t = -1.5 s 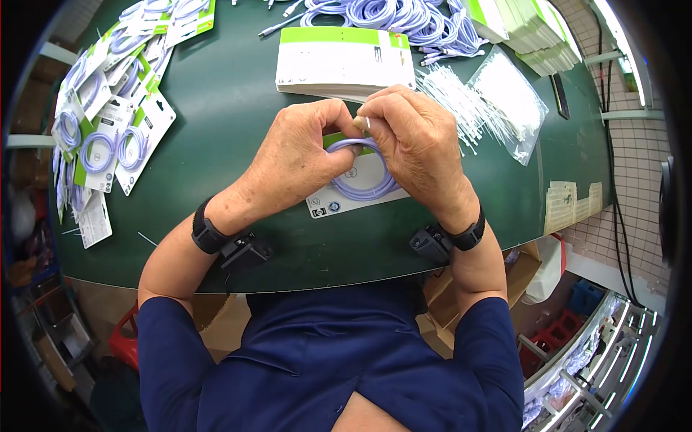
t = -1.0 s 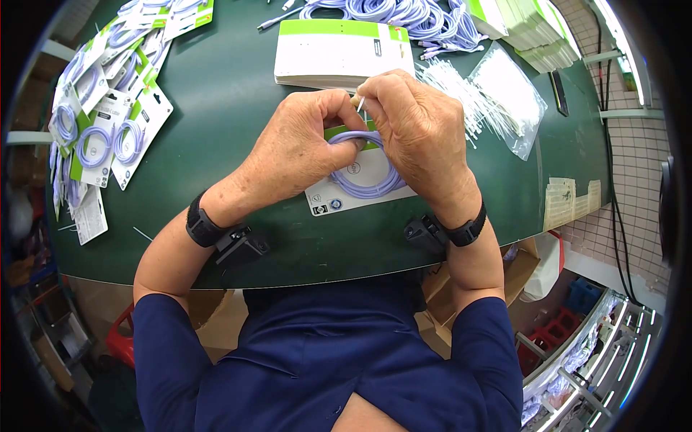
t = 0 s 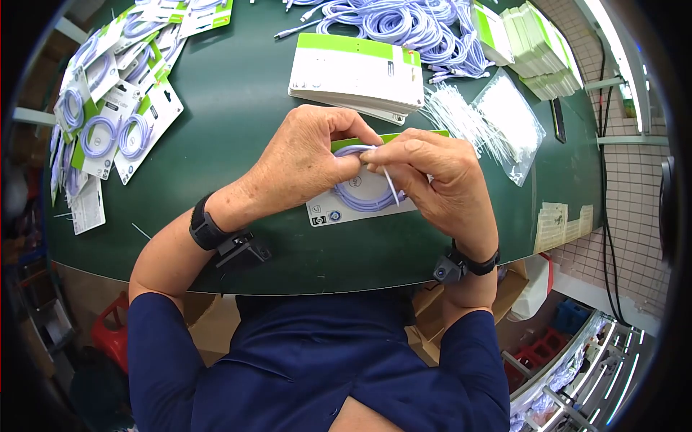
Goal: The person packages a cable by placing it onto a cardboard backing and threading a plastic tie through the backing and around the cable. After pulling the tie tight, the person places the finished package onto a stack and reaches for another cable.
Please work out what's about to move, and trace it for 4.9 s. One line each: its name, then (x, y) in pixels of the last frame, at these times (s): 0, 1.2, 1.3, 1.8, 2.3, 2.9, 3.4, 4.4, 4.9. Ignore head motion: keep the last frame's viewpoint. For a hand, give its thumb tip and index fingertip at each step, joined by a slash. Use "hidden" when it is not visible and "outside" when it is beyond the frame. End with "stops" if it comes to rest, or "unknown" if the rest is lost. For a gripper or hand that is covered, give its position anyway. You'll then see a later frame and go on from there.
green and white cardboard backing: (373, 184) (366, 171) (365, 171) (365, 170) (361, 178) (396, 163) (407, 188) (394, 193) (411, 187)
coiled lavender cable: (365, 178) (360, 169) (359, 169) (359, 168) (356, 173) (358, 170) (369, 192) (373, 201) (370, 192)
white plastic zip tie: (389, 183) (387, 150) (386, 151) (382, 145) (372, 144) (371, 139) (382, 166) (382, 159) (399, 155)
left hand: (357, 159)/(374, 146) (343, 146)/(367, 133) (343, 146)/(366, 131) (343, 146)/(366, 132) (351, 150)/(367, 138) (342, 144)/(370, 129) (353, 164)/(385, 151) (342, 192)/(386, 182) (378, 205)/(407, 191)
right hand: (382, 169)/(367, 157) (380, 169)/(393, 168) (379, 170)/(391, 167) (374, 164)/(388, 159) (378, 167)/(369, 162) (490, 101)/(492, 97) (422, 189)/(386, 142) (400, 152)/(397, 151) (409, 160)/(412, 167)

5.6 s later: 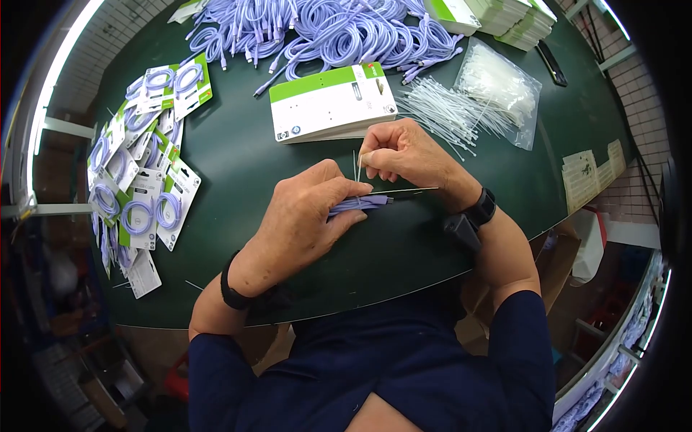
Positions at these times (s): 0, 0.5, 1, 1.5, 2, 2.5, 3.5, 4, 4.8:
green and white cardboard backing: (375, 193) (376, 195) (376, 200) (372, 188) (362, 151) (348, 127) (355, 126) stops
coiled lavender cable: (353, 205) (361, 205) (365, 206) (364, 197) (337, 175) (336, 157) (367, 149) stops
white plastic zip tie: (358, 171) (359, 172) (360, 173) (361, 167) (344, 153) (340, 147) (334, 137) hidden hidden
left hand: (356, 216)/(365, 188) (358, 213)/(361, 194) (358, 212)/(359, 197) (358, 206)/(358, 186) (328, 177)/(321, 159) (311, 143)/(318, 137) (358, 201)/(374, 195) (375, 191)/(381, 185) (370, 192)/(371, 186)
right hand: (364, 161)/(365, 167) (363, 160)/(363, 167) (365, 163)/(364, 169) (370, 154)/(367, 158) (414, 86)/(399, 85) (359, 154)/(347, 140) (385, 117)/(355, 106) (375, 118)/(353, 109) (376, 113)/(357, 108)

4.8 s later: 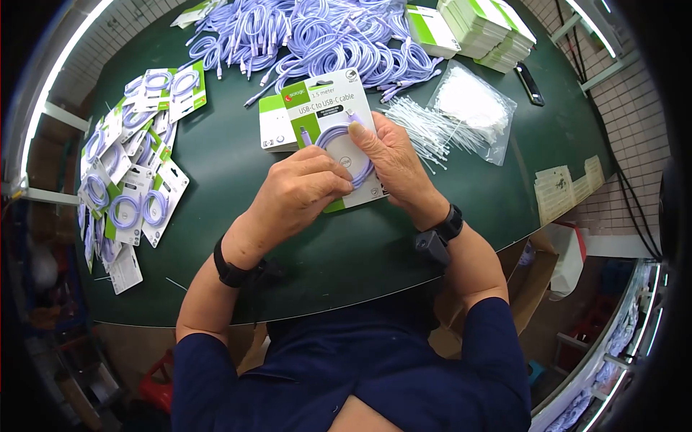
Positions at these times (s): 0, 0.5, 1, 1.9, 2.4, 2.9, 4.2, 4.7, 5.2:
green and white cardboard backing: (334, 136) (344, 132) (345, 126) (357, 125) (373, 110) (357, 124) (340, 121) (326, 120) (327, 126)
coiled lavender cable: (342, 156) (344, 146) (344, 142) (352, 149) (370, 135) (362, 151) (323, 142) (313, 135) (314, 138)
white plastic zip tie: hidden hidden hidden hidden (345, 122) hidden (308, 111) stops
left hand: (343, 196)/(344, 189) (357, 179)/(359, 169) (359, 177)/(372, 169) (350, 128)/(356, 111) (353, 157)/(353, 132) (346, 189)/(355, 180) (312, 149)/(307, 133) (300, 145)/(296, 133) (300, 144)/(297, 129)
right hand: (351, 125)/(336, 121) (366, 114)/(345, 113) (365, 116)/(348, 111) (370, 117)/(353, 102) (399, 99)/(378, 89) (379, 110)/(355, 105) (431, 88)/(421, 72) (362, 160)/(366, 135) (359, 162)/(361, 147)

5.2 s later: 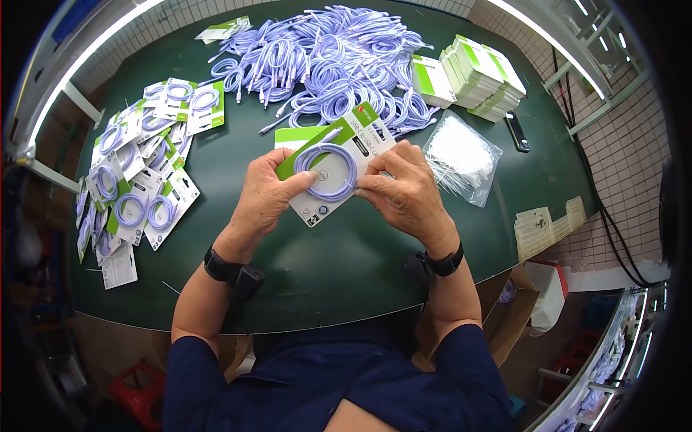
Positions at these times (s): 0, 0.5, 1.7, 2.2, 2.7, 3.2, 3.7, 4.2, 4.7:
green and white cardboard backing: (338, 163) (323, 183) (311, 150) (296, 141) (283, 147) (321, 151) (315, 149) stops
coiled lavender cable: (327, 172) (325, 200) (307, 158) (296, 145) (291, 147) hidden hidden hidden hidden
white plastic zip tie: (321, 148) hidden hidden hidden (273, 106) (292, 121) (304, 118) (315, 115) (321, 115)
white plastic zip tie: hidden hidden hidden hidden (405, 162) (396, 161) (391, 183) (392, 223) (385, 212)
left hand: (315, 175)/(313, 162) (324, 195)/(321, 149) (288, 150)/(284, 132) (271, 135)/(270, 124) (289, 158)/(280, 135) (319, 174)/(320, 156) (320, 171)/(321, 156) (328, 186)/(314, 176) (325, 185)/(316, 177)
right hand: (362, 196)/(366, 184) (332, 209)/(329, 171) (396, 170)/(400, 164) (395, 173)/(402, 172) (403, 159)/(406, 155) (401, 151)/(396, 147) (386, 158)/(379, 153) (360, 208)/(368, 193) (357, 209)/(361, 197)

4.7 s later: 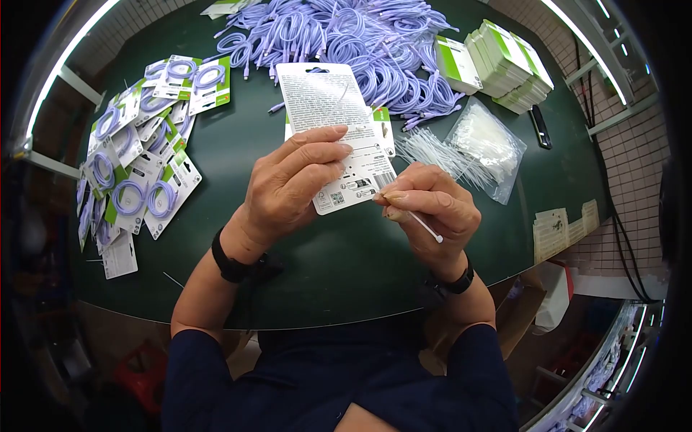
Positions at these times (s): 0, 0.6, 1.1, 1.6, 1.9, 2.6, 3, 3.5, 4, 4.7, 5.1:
green and white cardboard backing: (334, 136) (335, 139) (342, 146) (327, 218) (392, 221) (356, 201) (362, 199) (352, 189) (352, 187) (364, 204) (363, 205)
coiled lavender cable: hidden hidden hidden hidden (382, 244) (357, 201) (364, 199) (360, 186) (362, 185) (369, 201) (366, 203)
white plastic zip tie: (343, 95) (350, 105) (347, 130) (342, 165) hidden hidden hidden hidden hidden hidden hidden
white plastic zip tie: (416, 218) (405, 220) (414, 211) (418, 235) (420, 185) (358, 190) (374, 193) (372, 219) (378, 214) (393, 159) (386, 166)
left hand: (344, 178)/(335, 169) (346, 180)/(336, 172) (353, 189)/(341, 183) (366, 249)/(364, 250) (382, 231)/(379, 229) (344, 163)/(349, 145) (364, 187)/(358, 153) (347, 169)/(343, 137) (348, 170)/(344, 138) (365, 183)/(363, 154) (366, 183)/(365, 157)
right hand: (383, 210)/(390, 198) (374, 211)/(382, 198) (381, 202)/(387, 190) (395, 249)/(390, 238) (409, 214)/(399, 202) (366, 187)/(368, 186) (371, 184)/(382, 187) (355, 227)/(380, 225) (367, 225)/(388, 220) (388, 169)/(403, 160) (384, 181)/(384, 171)

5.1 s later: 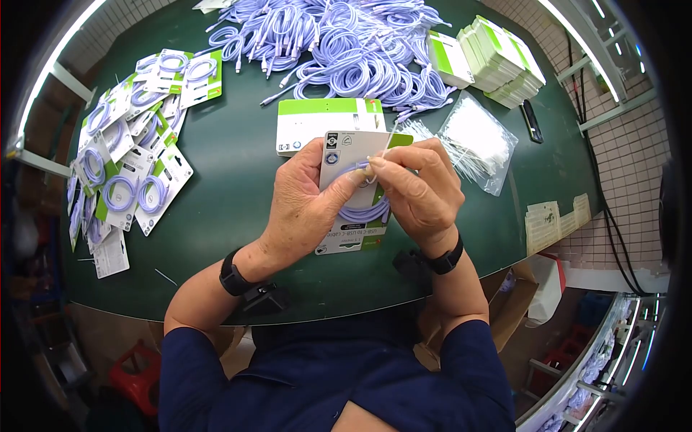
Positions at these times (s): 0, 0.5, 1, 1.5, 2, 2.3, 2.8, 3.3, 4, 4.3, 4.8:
green and white cardboard backing: (358, 194) (359, 193) (357, 191) (359, 191) (358, 189) (356, 189) (377, 205) (377, 208) (339, 194) (346, 181) (368, 174)
coiled lavender cable: (361, 192) (361, 192) (360, 189) (360, 191) (354, 193) (355, 194) (377, 211) (375, 215) (344, 192) (347, 173) (368, 164)
white plastic zip tie: (382, 154) (371, 188) (371, 185) (372, 185) (369, 185) (374, 183) (382, 199) (380, 194) (360, 161) (350, 145) (368, 137)
left hand: (361, 172)/(360, 147) (358, 173)/(357, 144) (357, 171)/(355, 142) (359, 174)/(357, 146) (360, 178)/(357, 148) (361, 178)/(358, 147) (374, 200)/(375, 169) (372, 201)/(374, 168) (352, 162)/(345, 141) (348, 144)/(330, 112) (366, 202)/(372, 180)
right hand: (379, 170)/(380, 160) (372, 187)/(372, 185) (373, 182)/(376, 177) (374, 176)/(379, 170) (374, 173)/(373, 169) (378, 171)/(377, 164) (393, 165)/(381, 164) (385, 156)/(389, 162) (406, 141)/(383, 133) (369, 152)/(351, 139) (394, 142)/(367, 133)

